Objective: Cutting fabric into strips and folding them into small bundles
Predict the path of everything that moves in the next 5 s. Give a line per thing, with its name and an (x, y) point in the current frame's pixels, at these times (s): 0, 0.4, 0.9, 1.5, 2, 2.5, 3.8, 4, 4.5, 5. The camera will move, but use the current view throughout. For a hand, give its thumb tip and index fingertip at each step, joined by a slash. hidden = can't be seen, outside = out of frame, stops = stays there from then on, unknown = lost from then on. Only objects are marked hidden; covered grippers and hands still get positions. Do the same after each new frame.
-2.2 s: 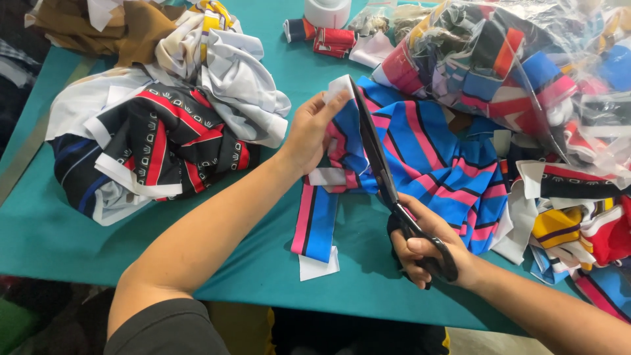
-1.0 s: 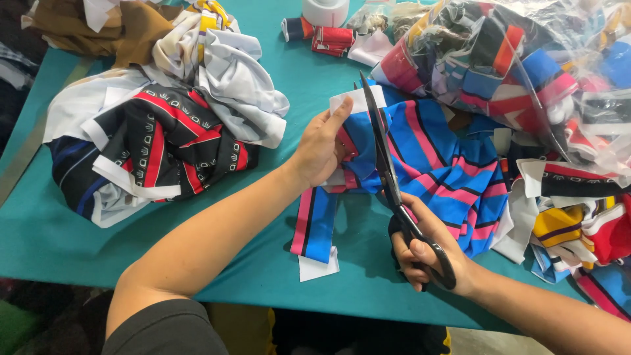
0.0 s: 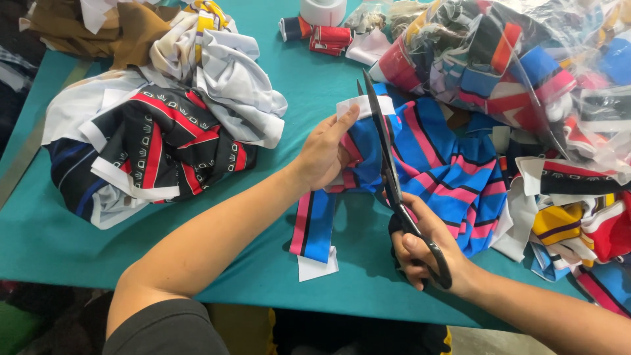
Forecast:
black scissors: (394, 195) (394, 195) (395, 192) (397, 192) (412, 159) (416, 135) (420, 133) stops
blue and pink striped fabric strip: (355, 166) (358, 165) (360, 165) (363, 164) (365, 172) (364, 171) (389, 173) (398, 185) (405, 192) (391, 199)
left hand: (356, 108)/(376, 114) (357, 111)/(375, 114) (361, 117)/(380, 118) (371, 124)/(390, 131) (388, 156)/(392, 156) (395, 182)/(370, 180) (417, 193)/(405, 187) (434, 195)/(420, 187) (446, 134)/(427, 134) outside
right hand: (403, 238)/(385, 197) (403, 238)/(385, 193) (400, 236)/(382, 191) (393, 232)/(380, 200) (407, 202)/(406, 159) (437, 192)/(441, 141) (417, 181)/(412, 142) (399, 207)/(393, 167) (420, 205)/(417, 211) (423, 192)/(402, 184)

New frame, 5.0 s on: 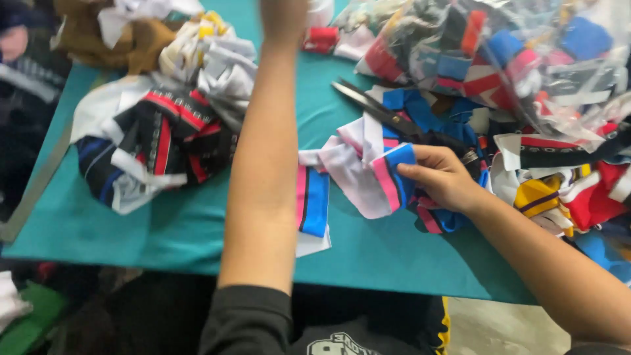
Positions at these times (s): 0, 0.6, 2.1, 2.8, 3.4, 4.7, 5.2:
blue and pink striped fabric strip: (373, 177) (408, 153) (361, 156) (417, 132) (420, 123) (396, 139) (398, 144)
left hand: outside (393, 192)/(378, 196) (341, 131)/(359, 125) (378, 188)/(377, 182) (375, 184)/(372, 179) (369, 172)/(376, 164) (368, 175)/(374, 168)
right hand: (401, 169)/(383, 163) (432, 133)/(442, 132) (372, 174)/(369, 181) (450, 115)/(458, 85) (416, 129)/(451, 76) (394, 149)/(397, 104) (398, 150)/(402, 101)

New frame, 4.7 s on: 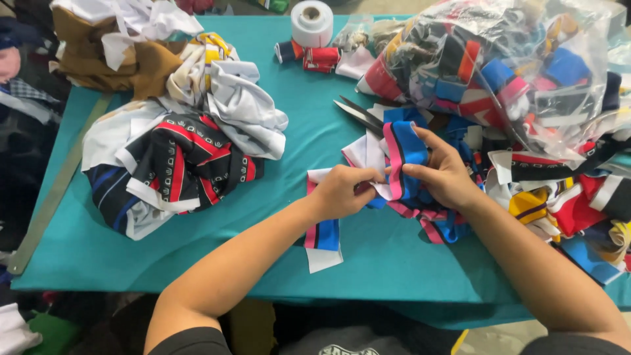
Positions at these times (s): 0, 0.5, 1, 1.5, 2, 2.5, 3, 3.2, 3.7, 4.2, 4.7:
blue and pink striped fabric strip: (402, 160) (404, 163) (404, 168) (397, 166) (391, 166) (384, 169) (379, 174) (383, 175) (372, 170) (375, 163) (405, 161)
left hand: (378, 190)/(385, 183) (377, 192)/(383, 187) (393, 195)/(382, 184) (392, 193)/(386, 157) (385, 181)/(394, 176) (376, 164)/(380, 164) (371, 168)/(382, 165) (373, 167)/(383, 164) (356, 154)/(363, 151) (354, 153)/(366, 146) (389, 190)/(392, 169)
right hand: (401, 169)/(401, 126) (404, 169)/(406, 123) (403, 173)/(401, 130) (398, 182)/(393, 132) (400, 191)/(395, 141) (395, 180)/(392, 138) (412, 183)/(406, 146) (406, 179)/(391, 143) (378, 182)/(388, 151) (389, 166)/(380, 163) (433, 142)/(419, 139)

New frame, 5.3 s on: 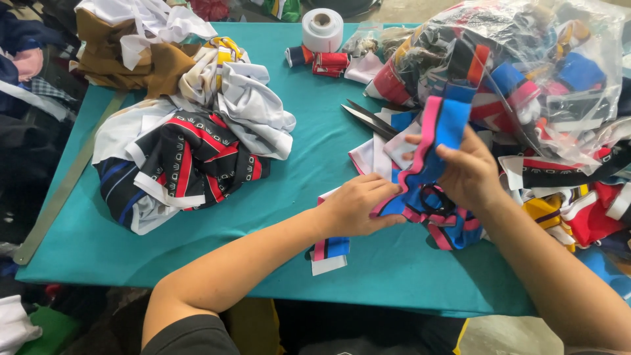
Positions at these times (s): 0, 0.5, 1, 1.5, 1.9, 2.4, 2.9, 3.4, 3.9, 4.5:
blue and pink striped fabric strip: (426, 158) (405, 162) (424, 146) (407, 170) (421, 185) (419, 189) (414, 184) (420, 159) (414, 153) (361, 125)
left hand: (403, 220)/(399, 196) (406, 194)/(389, 198) (446, 148)/(441, 137) (369, 180)/(354, 173) (416, 193)/(437, 187) (398, 173)/(419, 153) (385, 159)/(406, 151) (398, 135)/(423, 133) (375, 129)/(412, 112) (318, 88)/(340, 68)
right hand: (438, 147)/(435, 118) (408, 168)/(408, 134) (433, 190)/(406, 173) (440, 175)/(421, 182) (430, 192)/(413, 202) (426, 198)/(406, 207) (425, 198)/(407, 209) (407, 173)/(394, 181) (419, 188)/(405, 209) (409, 194)/(396, 189)

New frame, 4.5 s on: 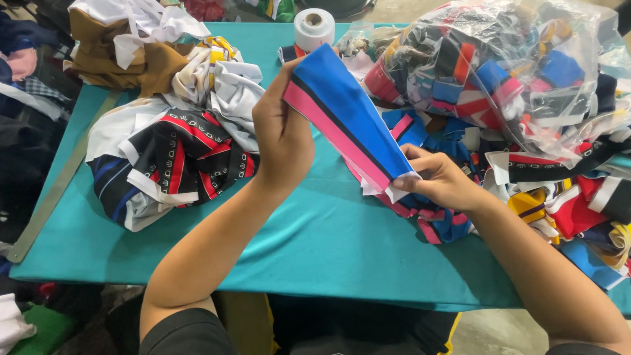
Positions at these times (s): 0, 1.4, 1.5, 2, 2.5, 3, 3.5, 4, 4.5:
blue and pink striped fabric strip: (349, 118) (364, 195) (370, 194) (360, 184) (354, 166) (353, 166) (356, 161) (359, 161) (355, 169)
left hand: (304, 81)/(325, 61) (360, 186)/(365, 155) (380, 197)/(384, 161) (351, 180)/(354, 172) (325, 158)/(316, 161) (313, 146)/(302, 148) (321, 155)/(323, 144) (340, 143)/(341, 147) (372, 178)/(374, 182)
right hand: (398, 187)/(386, 182) (389, 186)/(373, 190) (391, 190)/(376, 191) (397, 197)/(391, 197) (409, 179)/(401, 176) (417, 191)/(411, 191) (401, 171)/(390, 171) (403, 159)/(394, 163) (396, 182)/(384, 182)

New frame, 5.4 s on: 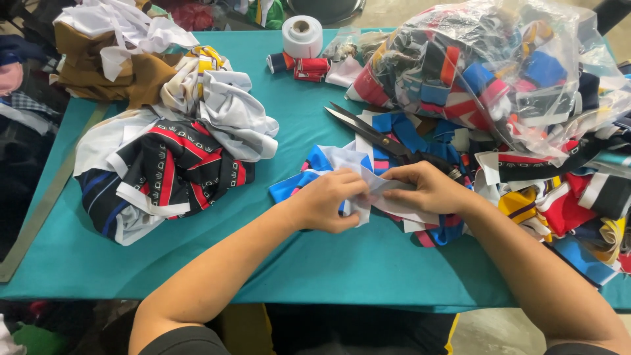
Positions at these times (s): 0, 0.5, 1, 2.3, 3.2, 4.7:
blue and pink striped fabric strip: (350, 176) (349, 172) (343, 176) (357, 156) (352, 155) (347, 182)
left hand: (359, 213)/(365, 202) (358, 190)/(362, 191) (365, 192)/(373, 190) (326, 148)/(328, 148) (344, 168)/(348, 166) (366, 183)/(356, 180)
right hand: (382, 194)/(372, 191) (386, 184)/(377, 183) (377, 193)/(365, 193) (399, 153)/(397, 160) (388, 163)/(389, 155) (359, 195)/(353, 180)

